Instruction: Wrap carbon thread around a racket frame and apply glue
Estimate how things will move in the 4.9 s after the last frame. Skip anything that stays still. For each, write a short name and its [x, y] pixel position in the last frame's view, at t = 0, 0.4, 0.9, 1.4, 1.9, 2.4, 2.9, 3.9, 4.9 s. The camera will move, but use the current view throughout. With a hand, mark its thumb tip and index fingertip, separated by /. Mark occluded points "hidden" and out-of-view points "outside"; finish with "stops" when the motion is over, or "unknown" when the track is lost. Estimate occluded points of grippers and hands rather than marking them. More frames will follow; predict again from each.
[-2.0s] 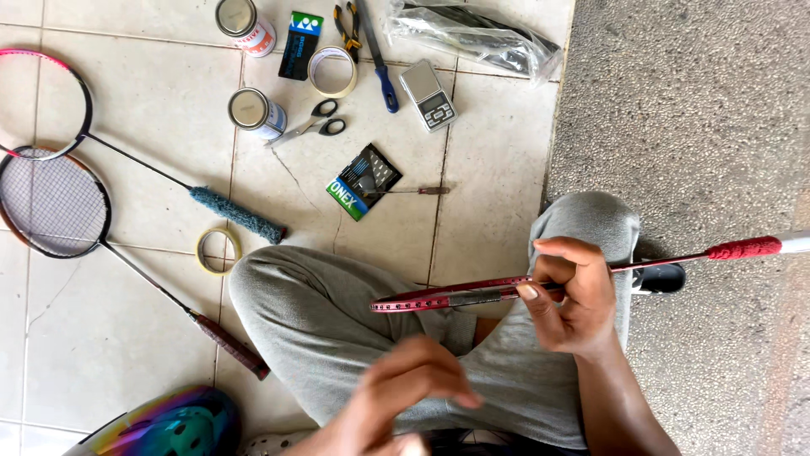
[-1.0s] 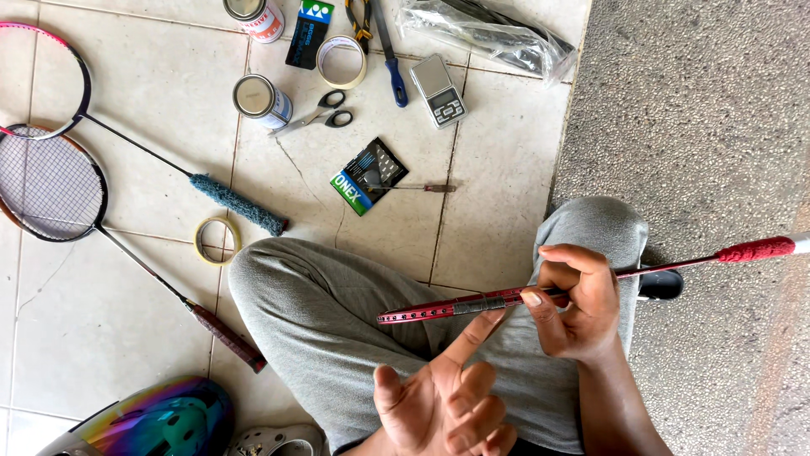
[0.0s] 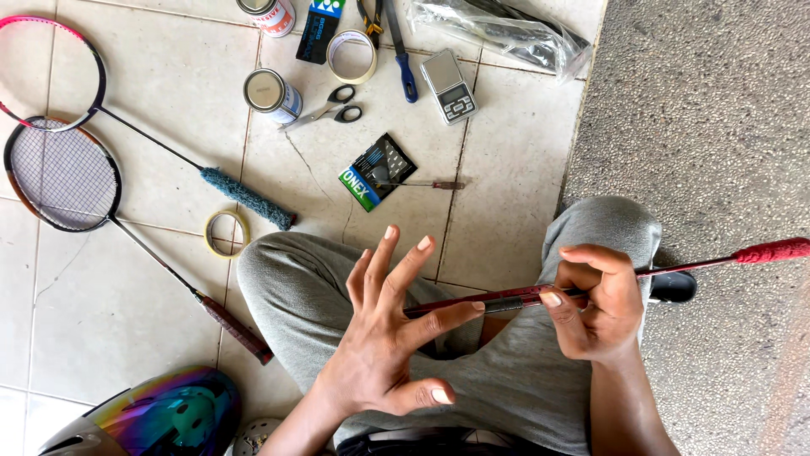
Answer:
red unstrung badminton racket: [640, 272] [646, 270] [604, 278] [607, 273] [604, 272] [602, 273] [606, 271] [632, 265] [627, 262]
left hand: [450, 402]/[477, 310] [416, 292]/[486, 299] [446, 364]/[474, 279] [477, 434]/[515, 339] [444, 270]/[507, 301] [490, 292]/[514, 331] [472, 433]/[509, 337] [479, 325]/[508, 279] [467, 353]/[505, 294]
right hand: [550, 288]/[567, 255] [558, 298]/[578, 264] [551, 333]/[565, 301] [552, 326]/[575, 308] [548, 322]/[586, 305] [546, 323]/[576, 302] [551, 327]/[583, 304] [540, 290]/[552, 263] [528, 273]/[539, 240]

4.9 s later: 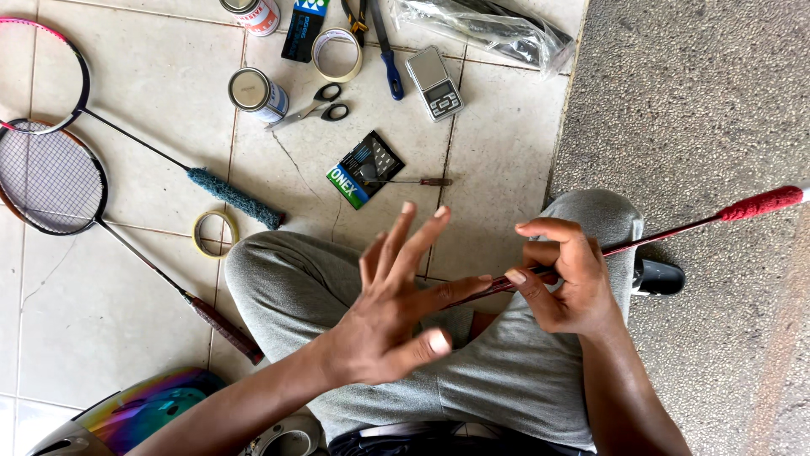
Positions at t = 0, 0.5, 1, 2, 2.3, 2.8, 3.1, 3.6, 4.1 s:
left hand: [449, 343]/[489, 285] [426, 232]/[496, 302] [448, 321]/[473, 258] [464, 398]/[479, 302] [420, 316]/[446, 240] [444, 410]/[477, 301] [420, 364]/[473, 307] [421, 289]/[465, 284] [438, 417]/[466, 323]
right hand: [512, 265]/[522, 232] [508, 277]/[515, 238] [507, 276]/[512, 238] [504, 274]/[519, 239] [507, 281]/[522, 243] [507, 289]/[512, 246] [509, 292]/[517, 255] [517, 293]/[533, 255] [537, 293]/[560, 257]

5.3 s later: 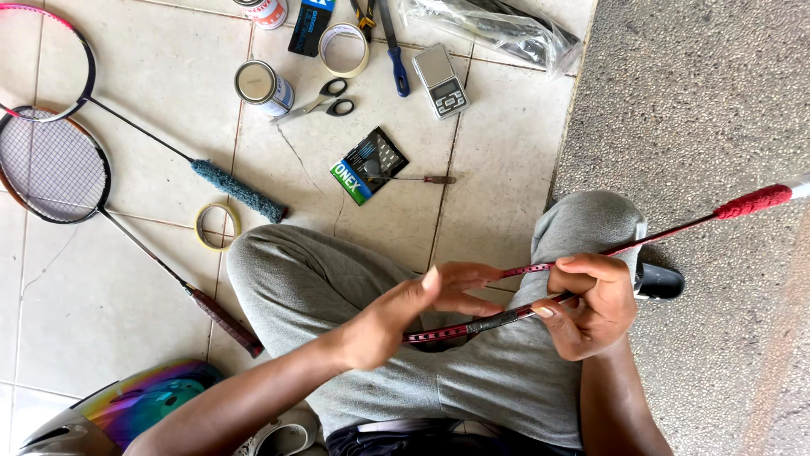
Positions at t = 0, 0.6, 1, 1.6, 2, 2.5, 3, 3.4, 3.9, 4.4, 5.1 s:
red unstrung badminton racket: [607, 252] [607, 250] [607, 250] [610, 249] [602, 254] [595, 258] [592, 259] [590, 257] stops
left hand: [434, 272]/[497, 277] [448, 427]/[482, 325] [457, 420]/[473, 338] [452, 289]/[502, 299] [492, 421]/[514, 330] [458, 306]/[504, 274] [461, 270]/[523, 332] [463, 431]/[504, 324] [477, 404]/[517, 318] [453, 264]/[517, 333] [430, 425]/[501, 347]
right hand: [542, 300]/[566, 266] [535, 296]/[560, 260] [538, 296]/[560, 262] [542, 300]/[563, 266] [547, 303]/[572, 273] [541, 318]/[570, 284] [534, 317]/[559, 284] [535, 317]/[561, 279] [535, 313]/[561, 278] [531, 319]/[553, 285] [537, 314]/[559, 282]

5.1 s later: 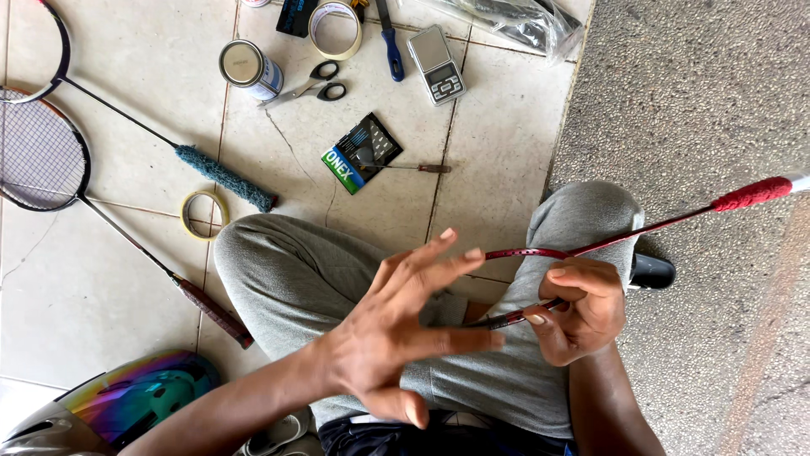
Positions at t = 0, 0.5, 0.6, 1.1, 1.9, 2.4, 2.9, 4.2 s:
red unstrung badminton racket: [582, 250] [580, 252] [580, 253] [589, 249] [601, 244] [601, 242] [599, 241] [580, 242]
left hand: [421, 424]/[495, 343] [411, 316]/[483, 273] [409, 287]/[493, 289] [440, 424]/[471, 340] [453, 257]/[483, 330] [478, 407]/[506, 305] [448, 300]/[504, 280] [346, 112]/[338, 124]
right hand: [532, 308]/[555, 276] [537, 309]/[565, 278] [538, 309]/[565, 278] [545, 308]/[573, 277] [554, 285]/[576, 264] [559, 282]/[574, 262] [557, 283]/[572, 264] [536, 277]/[552, 259]

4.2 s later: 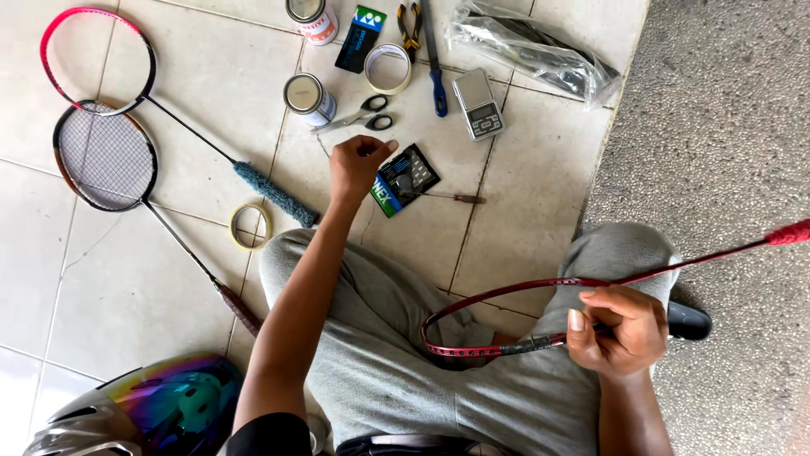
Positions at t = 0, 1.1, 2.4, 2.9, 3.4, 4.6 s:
red unstrung badminton racket: [620, 281] [644, 252] [638, 266] [637, 271] [656, 274] [666, 274]
left hand: [395, 143]/[386, 153] [449, 122]/[460, 105] [460, 158]/[460, 142] [471, 183]/[486, 172] [503, 244]/[543, 238] [421, 256]/[453, 240]
right hand: [574, 312]/[591, 296] [576, 298]/[588, 282] [558, 297]/[567, 284] [558, 292]/[570, 279] [546, 270]/[545, 219] [587, 248]/[575, 214]

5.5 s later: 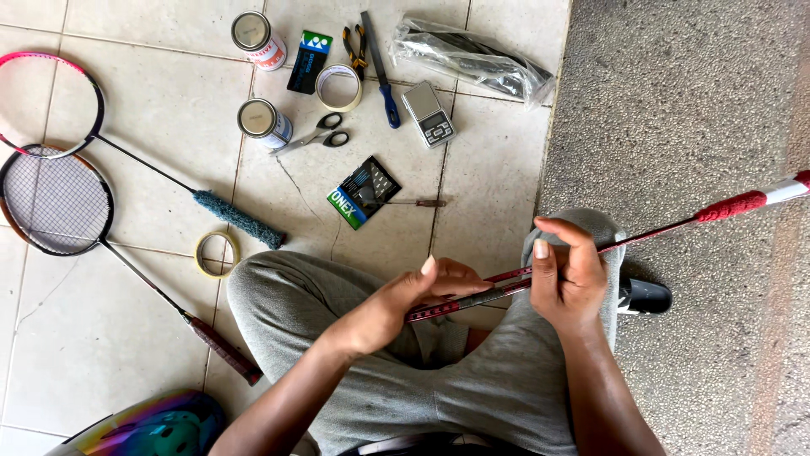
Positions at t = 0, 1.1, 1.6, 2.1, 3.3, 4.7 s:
red unstrung badminton racket: [607, 247] [607, 246] [599, 247] [588, 250] [585, 248] [575, 235]
left hand: [431, 263]/[485, 289] [451, 406]/[471, 325] [414, 302]/[459, 276] [441, 340]/[488, 303] [462, 331]/[500, 301] [360, 253]/[383, 211]
right hand: [543, 241]/[535, 220] [540, 248]/[542, 229] [546, 261]/[547, 246] [544, 266]/[543, 250] [543, 266]/[535, 252] [555, 244]/[549, 233]

